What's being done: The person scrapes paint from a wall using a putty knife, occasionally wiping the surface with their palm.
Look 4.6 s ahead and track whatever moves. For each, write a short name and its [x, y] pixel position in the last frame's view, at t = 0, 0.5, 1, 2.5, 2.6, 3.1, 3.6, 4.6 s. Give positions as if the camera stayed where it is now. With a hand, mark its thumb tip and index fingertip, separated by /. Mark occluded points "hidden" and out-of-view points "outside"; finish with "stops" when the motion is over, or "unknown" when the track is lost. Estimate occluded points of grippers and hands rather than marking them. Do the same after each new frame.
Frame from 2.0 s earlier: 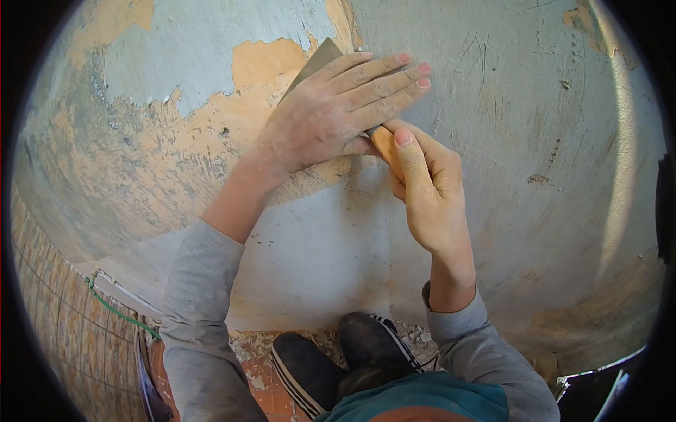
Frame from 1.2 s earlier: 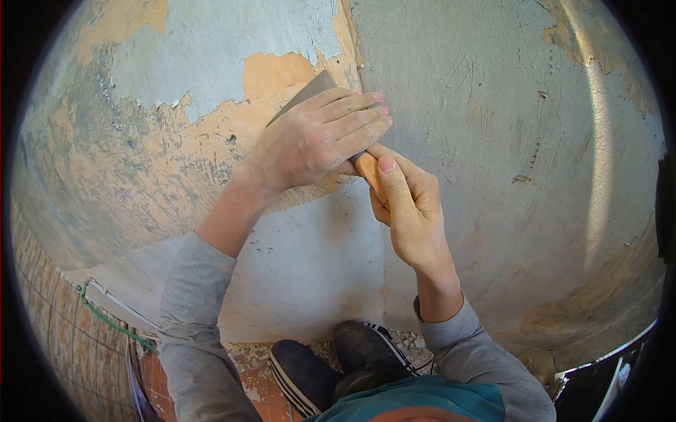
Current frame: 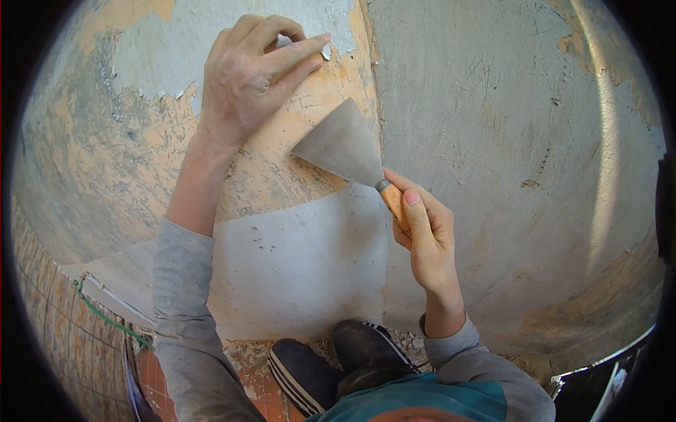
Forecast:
putty knife with wooden handle: [357, 164] [345, 124] [338, 113] [352, 108] [358, 114] [370, 122] [344, 70] [363, 132]
left hand: [311, 63]/[331, 41] [326, 49]/[319, 45] [319, 39]/[313, 40] [384, 179]/[383, 119] [391, 186]/[393, 124] [349, 45]/[348, 33] [333, 22]/[328, 23] [405, 216]/[403, 115]
right hand: [411, 191]/[382, 174] [390, 155]/[371, 135] [379, 145]/[360, 124] [397, 134]/[372, 124] [409, 137]/[379, 123] [413, 155]/[392, 136] [386, 100]/[366, 85] [407, 168]/[388, 143]

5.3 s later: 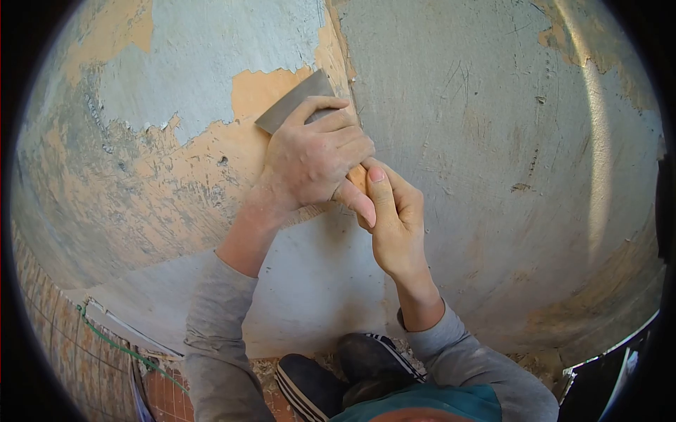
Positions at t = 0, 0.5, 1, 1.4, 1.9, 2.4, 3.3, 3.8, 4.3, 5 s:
putty knife with wooden handle: [327, 139] [328, 139] [325, 139] [325, 146] [322, 127] [316, 119] [296, 179] hidden hidden [307, 170]
left hand: [386, 215]/[356, 158] [388, 218]/[356, 157] [387, 219]/[354, 157] [380, 227]/[352, 162] [381, 217]/[353, 146] [372, 199]/[335, 132] [351, 254]/[324, 189] unknown
right hand: [376, 172]/[350, 190] [376, 167]/[350, 189] [375, 168]/[350, 192] [376, 171]/[339, 167] [371, 153]/[337, 158] [360, 139]/[329, 147] [338, 206]/[313, 189] unknown

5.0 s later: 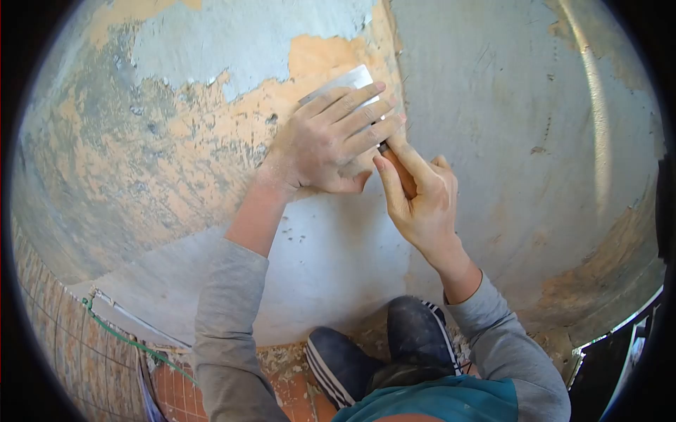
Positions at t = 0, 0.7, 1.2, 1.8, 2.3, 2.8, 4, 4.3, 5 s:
putty knife with wooden handle: [364, 124] [373, 96] [371, 89] [370, 94] [375, 68] [374, 45] [367, 8] outside [479, 232]
left hand: [382, 158]/[389, 118] [414, 111]/[389, 105] [396, 111]/[384, 100] [385, 115]/[375, 100] [384, 87]/[376, 73] [386, 76]/[379, 62] [387, 40]/[374, 30] [384, 35]/[375, 21] [228, 8]/outside
right hand: [378, 161]/[383, 137] [381, 132]/[385, 134] [380, 121]/[378, 122] [381, 118]/[374, 117] [390, 85]/[381, 96] [396, 70]/[385, 85] [392, 28]/[374, 33] [391, 15]/[375, 22] [480, 264]/[487, 243]

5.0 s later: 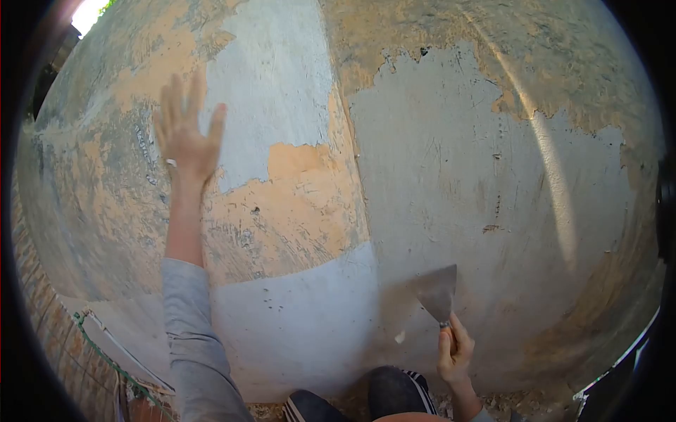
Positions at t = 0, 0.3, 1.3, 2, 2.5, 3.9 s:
putty knife with wooden handle: [441, 306] [452, 347] [415, 317] [423, 330] [415, 326] [266, 254]
left hand: [225, 111]/[201, 76] [206, 210]/[170, 190] [303, 211]/[263, 167] [157, 191]/[125, 202] [338, 289]/[326, 262] [293, 300]/[281, 261]
right hand: [442, 335]/[450, 315] [453, 370]/[460, 352] [433, 331]/[426, 314] [447, 333]/[432, 328] [439, 331]/[421, 327] [283, 291]/[280, 279]

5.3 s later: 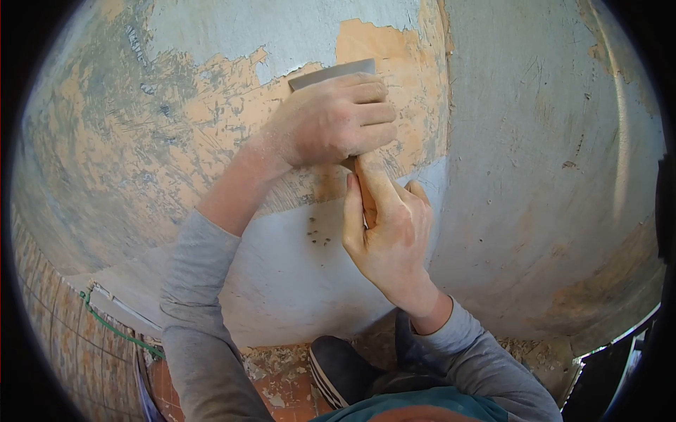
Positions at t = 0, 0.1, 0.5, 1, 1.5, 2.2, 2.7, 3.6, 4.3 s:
putty knife with wooden handle: [346, 129] [346, 115] [344, 119] [358, 127] [375, 124] [382, 117] [382, 115] [383, 116] [417, 183]
left hand: [372, 135]/[364, 126] [373, 133]/[362, 124] [370, 133]/[359, 122] [380, 140]/[374, 130] [395, 136]/[389, 129] [410, 130]/[401, 123] [406, 129]/[398, 122] [411, 131]/[395, 121] [365, 128]/[392, 82]
right hand: [356, 174]/[355, 158] [355, 170]/[354, 153] [349, 173]/[352, 147] [366, 177]/[364, 152] [381, 170]/[380, 145] [392, 169]/[391, 147] [392, 166]/[392, 144] [393, 166]/[391, 143] [432, 232]/[449, 186]

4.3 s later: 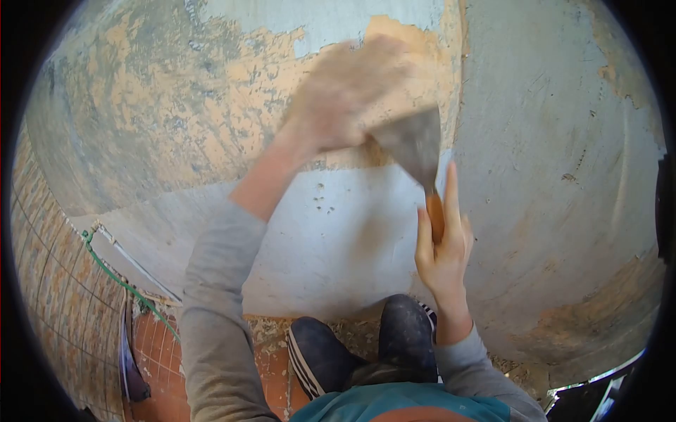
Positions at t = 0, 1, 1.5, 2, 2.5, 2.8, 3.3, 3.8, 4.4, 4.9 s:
putty knife with wooden handle: [419, 164] [434, 280] [428, 274] [407, 272] outside outside outside outside [154, 4] outside
left hand: [380, 108]/[407, 70] [382, 25]/outside [389, 26]/outside [387, 92]/[395, 105] outside/[398, 32] outside outside outside [164, 6]/[167, 5] outside
right hand: [427, 211]/[448, 171] [444, 309]/[445, 291] [439, 302]/[440, 281] [415, 301]/[417, 283] outside outside outside [113, 2]/outside [112, 8]/[136, 4] [116, 12]/[139, 5]

